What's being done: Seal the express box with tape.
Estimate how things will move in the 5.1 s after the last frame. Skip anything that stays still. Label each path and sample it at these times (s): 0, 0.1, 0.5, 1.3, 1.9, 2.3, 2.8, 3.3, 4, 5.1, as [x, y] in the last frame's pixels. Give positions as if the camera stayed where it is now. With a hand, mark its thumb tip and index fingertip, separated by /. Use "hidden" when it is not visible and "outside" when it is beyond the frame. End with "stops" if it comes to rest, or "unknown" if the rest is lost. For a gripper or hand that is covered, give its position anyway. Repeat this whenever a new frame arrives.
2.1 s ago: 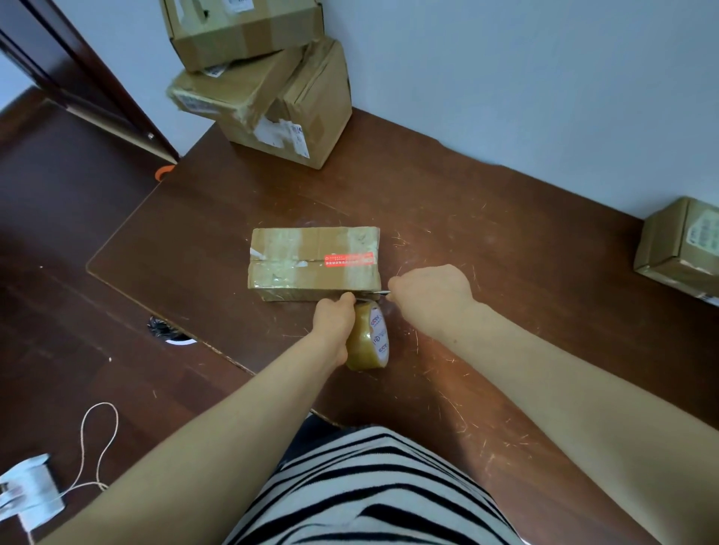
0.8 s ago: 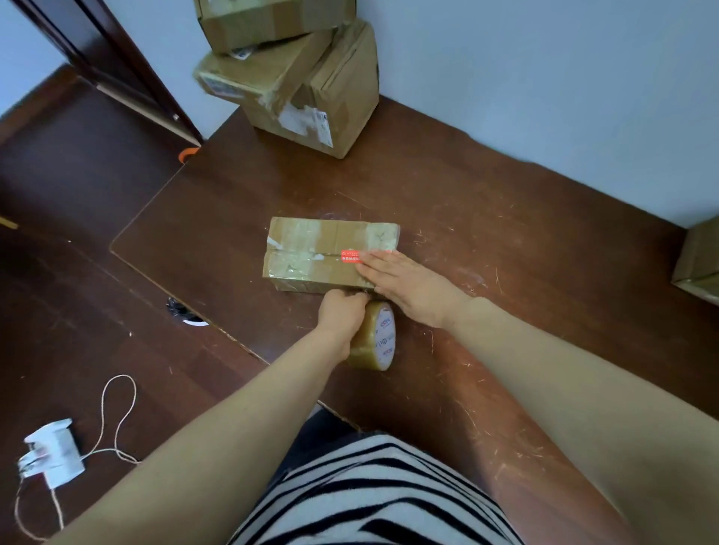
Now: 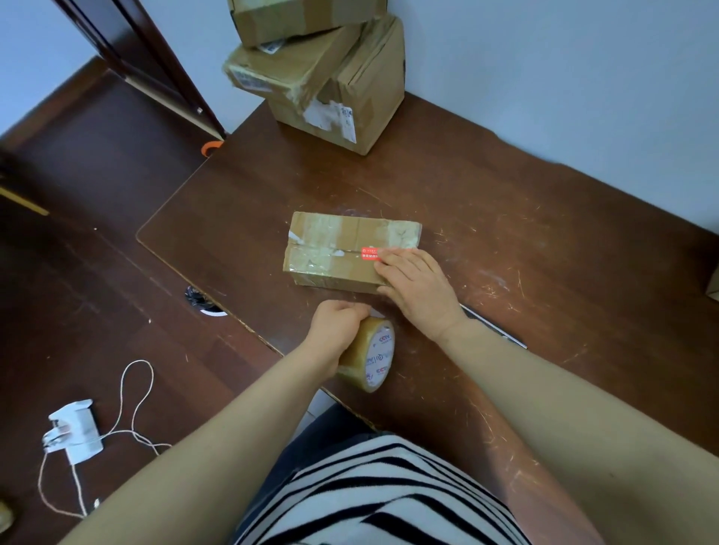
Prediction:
small cardboard box with red tape strip: [351, 251] [351, 251] [351, 251] [351, 251] [351, 251] [351, 251] [351, 251] [351, 251] [358, 257] [635, 266]
roll of clear packing tape: [367, 354] [369, 353] [391, 337] [435, 323] [440, 323] [445, 322] [444, 325] [479, 289] [517, 268] [516, 273]
left hand: [369, 306]/[378, 310] [368, 304]/[376, 310] [391, 300]/[393, 295] [440, 281]/[451, 277] [448, 266]/[459, 281] [456, 271]/[456, 256] [456, 291]/[465, 291] [479, 273]/[489, 276] [305, 245]/[280, 215] [607, 210]/[595, 213]
right hand: [378, 287]/[380, 270] [389, 288]/[380, 265] [397, 289]/[394, 289] [454, 285]/[451, 288] [457, 291]/[461, 276] [471, 273]/[466, 274] [471, 290]/[474, 291] [459, 313]/[540, 259] [471, 265]/[480, 246] outside

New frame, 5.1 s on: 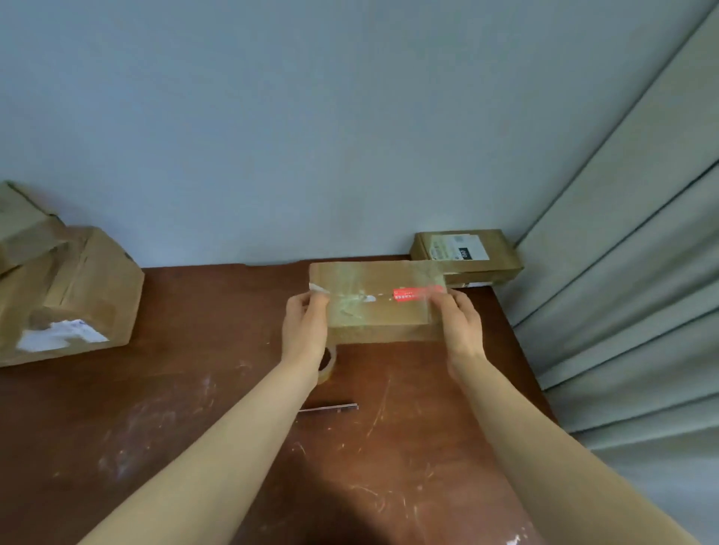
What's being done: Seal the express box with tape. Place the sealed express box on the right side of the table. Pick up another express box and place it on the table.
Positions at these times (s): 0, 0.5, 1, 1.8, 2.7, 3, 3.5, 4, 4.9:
small cardboard box with red tape strip: [379, 300] [487, 243] [471, 238] [463, 231] stops
flat cardboard box with white label and holes: [20, 227] [20, 227] [20, 227] [20, 227] [20, 227] outside [27, 245] [142, 399] [63, 492]
left hand: [320, 293]/[319, 295] [466, 247]/[462, 239] [458, 236]/[465, 237] [317, 267]/[307, 257] outside outside outside outside outside
right hand: [433, 288]/[431, 287] [541, 230]/[535, 234] [525, 225]/[516, 231] [350, 259]/[342, 249] [32, 241]/[52, 228] [33, 219]/[60, 207] [94, 251]/[72, 272] [210, 405]/[220, 396] [31, 523]/[39, 503]

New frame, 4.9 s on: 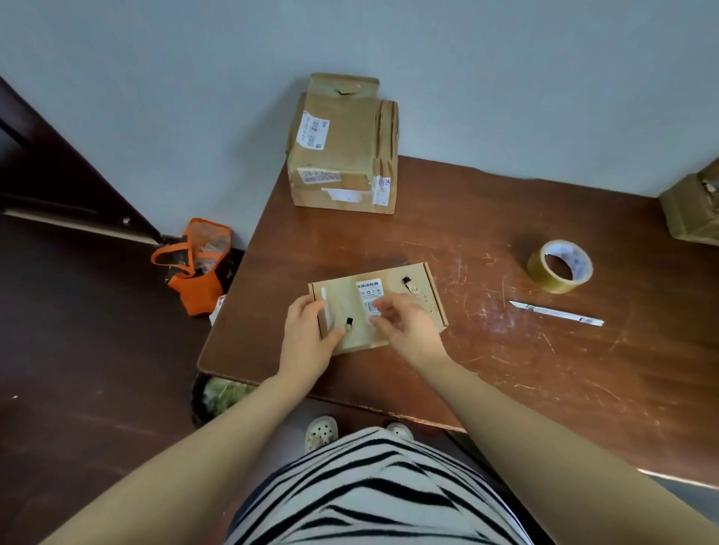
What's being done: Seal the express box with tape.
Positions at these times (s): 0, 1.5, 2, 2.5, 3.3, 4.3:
left hand: [340, 331]/[321, 303] [352, 326]/[334, 309] [347, 330]/[333, 313] [371, 292]/[371, 265] [406, 308]/[390, 265] [399, 290]/[399, 284]
right hand: [374, 316]/[373, 305] [343, 316]/[361, 312] [345, 312]/[360, 309] [438, 287]/[436, 280] [419, 299]/[407, 287] [417, 286]/[415, 285]

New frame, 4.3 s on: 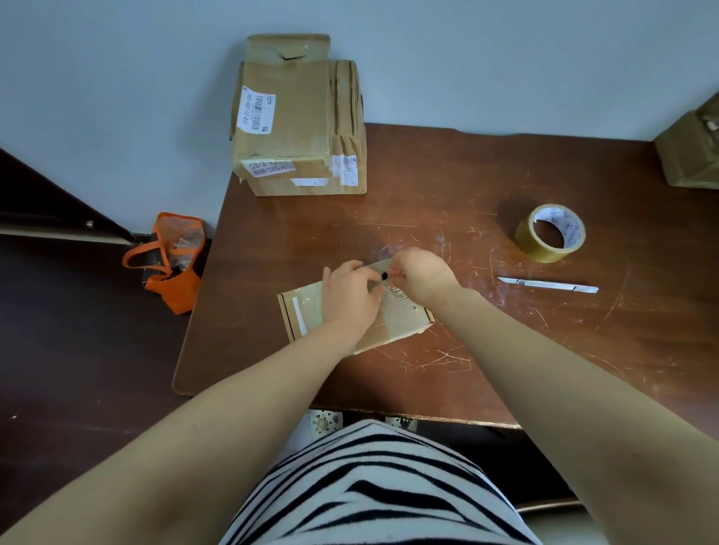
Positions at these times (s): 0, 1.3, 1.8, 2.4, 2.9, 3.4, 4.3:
silver utility knife: [549, 285] [549, 285] [533, 299] [420, 298] [407, 314] [401, 304] [387, 331]
flat cardboard box with white label and holes: [356, 307] [354, 306] [336, 314] stops
left hand: [378, 281]/[378, 273] [413, 335]/[371, 254] [383, 355]/[368, 265] [375, 370]/[357, 269] stops
right hand: [398, 274]/[396, 271] [523, 306]/[527, 271] [530, 314]/[532, 282] [426, 301]/[420, 321] [429, 311]/[423, 317] [409, 293]/[402, 303] [389, 338]/[384, 342]

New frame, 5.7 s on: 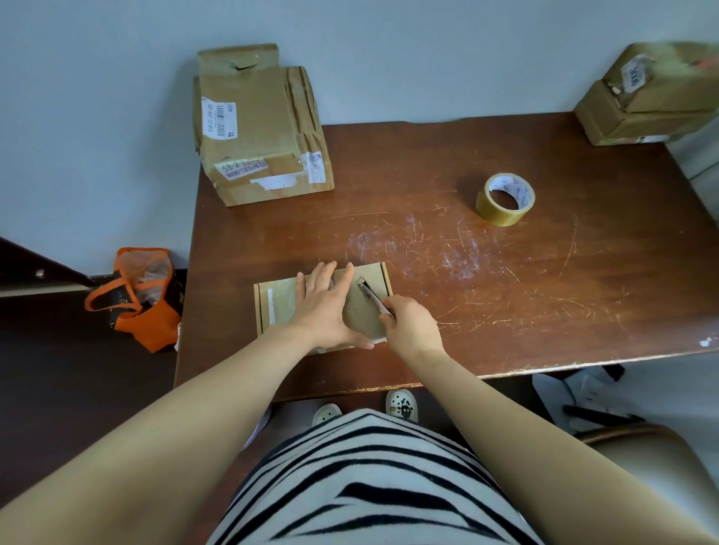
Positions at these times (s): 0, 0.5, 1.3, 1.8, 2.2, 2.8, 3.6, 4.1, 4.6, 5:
silver utility knife: [384, 308] [382, 303] [383, 296] [393, 289] [392, 272] [394, 268] [397, 263] [406, 273] [408, 279] [408, 278]
left hand: [376, 344]/[349, 260] [380, 338]/[354, 263] [358, 276]/[353, 268] [357, 274]/[350, 269] [358, 276]/[355, 273] [354, 269]/[348, 267] [353, 297]/[351, 295] [354, 286]/[355, 284] [352, 285]/[355, 280] [359, 280]/[354, 271]
right hand: [388, 313]/[383, 306] [395, 328]/[387, 309] [390, 311]/[391, 300] [412, 303]/[394, 305] [422, 285]/[402, 283] [383, 259]/[375, 266] [423, 253]/[406, 260] [420, 271]/[400, 275] [412, 285]/[397, 281] [415, 282]/[398, 276]

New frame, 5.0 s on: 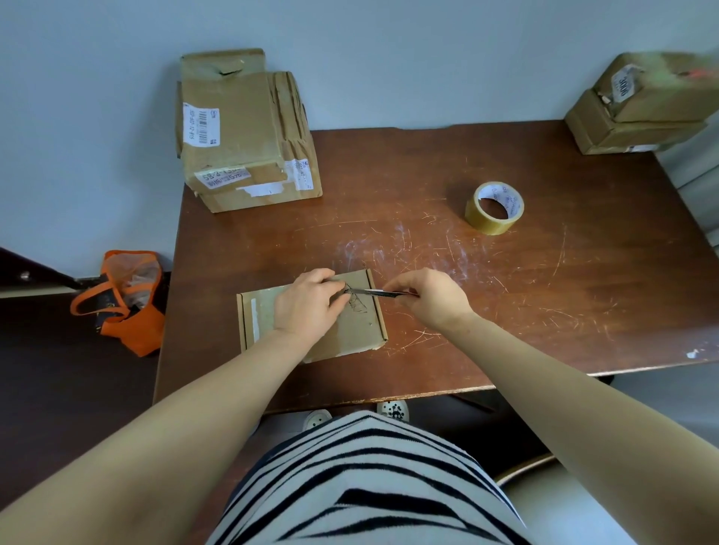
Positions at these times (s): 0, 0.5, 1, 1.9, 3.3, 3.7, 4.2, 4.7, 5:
roll of clear packing tape: [494, 208] [494, 208] [494, 208] [476, 203] [482, 314] [480, 303] [515, 310] [579, 351] [580, 326]
silver utility knife: [390, 293] [442, 291] [462, 279] [518, 270] stops
left hand: [345, 290]/[340, 280] [346, 292]/[343, 284] [351, 281]/[345, 283] [402, 233]/[401, 219] [410, 236]/[415, 247] [417, 245]/[420, 252] [422, 242]/[425, 247] [430, 263]/[436, 271] [426, 282]/[422, 276]
right hand: [401, 293]/[384, 286] [449, 305]/[440, 285] [455, 291]/[460, 277] [481, 218]/[469, 212] [471, 278]/[475, 302] [470, 264]/[471, 285] [506, 283]/[514, 303] [532, 315]/[575, 328] [526, 293]/[541, 280]

